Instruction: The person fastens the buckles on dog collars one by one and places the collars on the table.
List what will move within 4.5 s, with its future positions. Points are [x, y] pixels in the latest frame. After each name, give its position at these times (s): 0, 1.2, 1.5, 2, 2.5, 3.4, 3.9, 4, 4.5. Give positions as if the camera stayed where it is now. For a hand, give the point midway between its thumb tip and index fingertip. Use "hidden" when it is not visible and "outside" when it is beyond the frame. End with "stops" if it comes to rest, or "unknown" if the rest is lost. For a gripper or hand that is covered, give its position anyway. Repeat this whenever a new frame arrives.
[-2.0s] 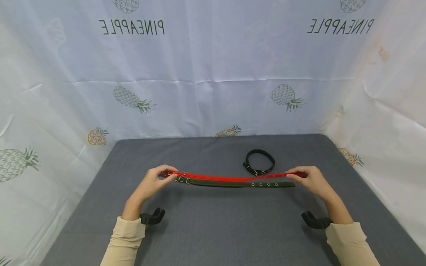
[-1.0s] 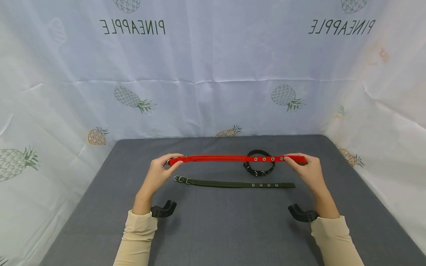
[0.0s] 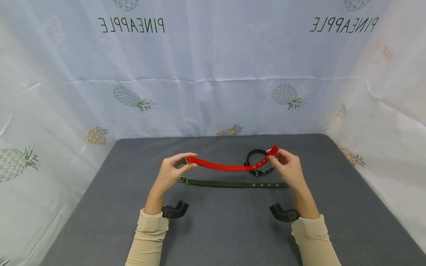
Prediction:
red dog collar: [233, 168] [231, 190] [230, 195] [234, 197] [233, 190] [230, 178] [232, 182] [232, 182] [234, 185]
left hand: [195, 162] [216, 167] [218, 164] [213, 156] [216, 160] [221, 166] [223, 175] [224, 176] [225, 172]
right hand: [269, 156] [243, 165] [240, 165] [240, 159] [236, 162] [232, 167] [234, 174] stops

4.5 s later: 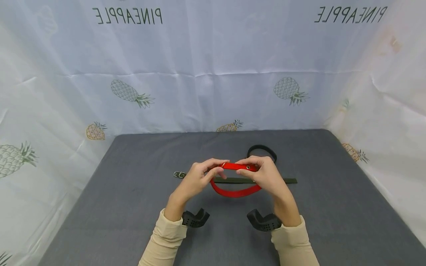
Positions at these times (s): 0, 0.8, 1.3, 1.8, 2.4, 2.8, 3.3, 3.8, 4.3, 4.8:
red dog collar: [235, 183] [231, 181] [231, 177] [230, 174] stops
right hand: [237, 171] [228, 170] [233, 164] [235, 161] [233, 162] [232, 160] [225, 164] stops

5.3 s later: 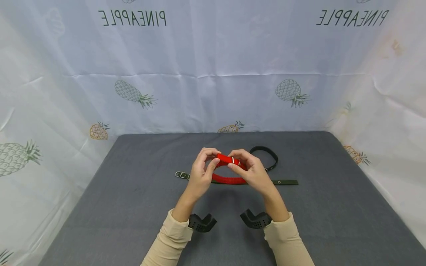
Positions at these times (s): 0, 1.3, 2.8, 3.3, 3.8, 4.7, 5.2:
left hand: [221, 159] [227, 163] [227, 166] [228, 165] [229, 165] [228, 164] [230, 167]
right hand: [228, 164] [232, 163] [227, 165] [228, 163] [235, 159] [240, 156] [237, 162]

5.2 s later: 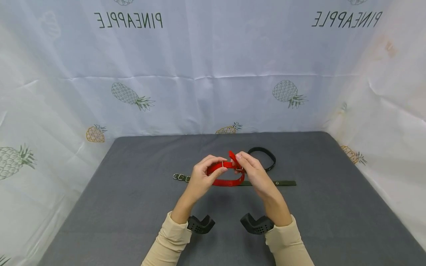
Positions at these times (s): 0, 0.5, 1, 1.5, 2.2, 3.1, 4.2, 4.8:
red dog collar: [226, 172] [225, 171] [223, 171] [223, 171] [221, 171] [221, 173] [221, 169] [218, 165]
left hand: [227, 168] [226, 168] [226, 166] [226, 167] [223, 166] [222, 168] [213, 167] [198, 169]
right hand: [234, 163] [235, 163] [236, 164] [235, 167] [232, 162] [231, 170] [239, 173] [233, 170]

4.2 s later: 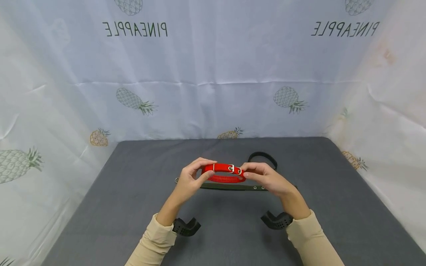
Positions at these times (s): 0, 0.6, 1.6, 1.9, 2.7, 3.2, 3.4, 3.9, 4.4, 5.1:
red dog collar: [223, 173] [220, 169] [219, 158] [220, 159] [219, 160] stops
left hand: [215, 170] [201, 172] [182, 175] [182, 177] [184, 178] [185, 179] [185, 179] [185, 176] [181, 176] [183, 182]
right hand: [241, 177] [235, 174] [227, 166] [227, 166] [225, 169] [224, 173] [224, 173] [229, 169] [247, 173] [282, 183]

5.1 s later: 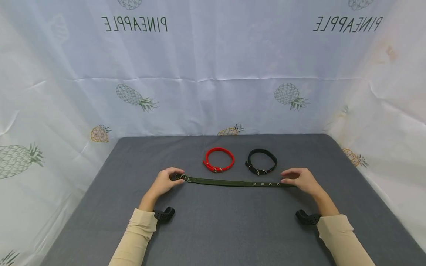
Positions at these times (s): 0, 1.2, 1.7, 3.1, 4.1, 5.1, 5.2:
olive green dog collar: [236, 184] [234, 182] [233, 178] [233, 158] [230, 169] [231, 182] [231, 185]
left hand: [183, 179] [182, 184] [177, 180] [172, 166] [190, 163] [208, 168] [209, 168]
right hand: [282, 180] [285, 187] [285, 181] [292, 160] [273, 155] [247, 164] [245, 165]

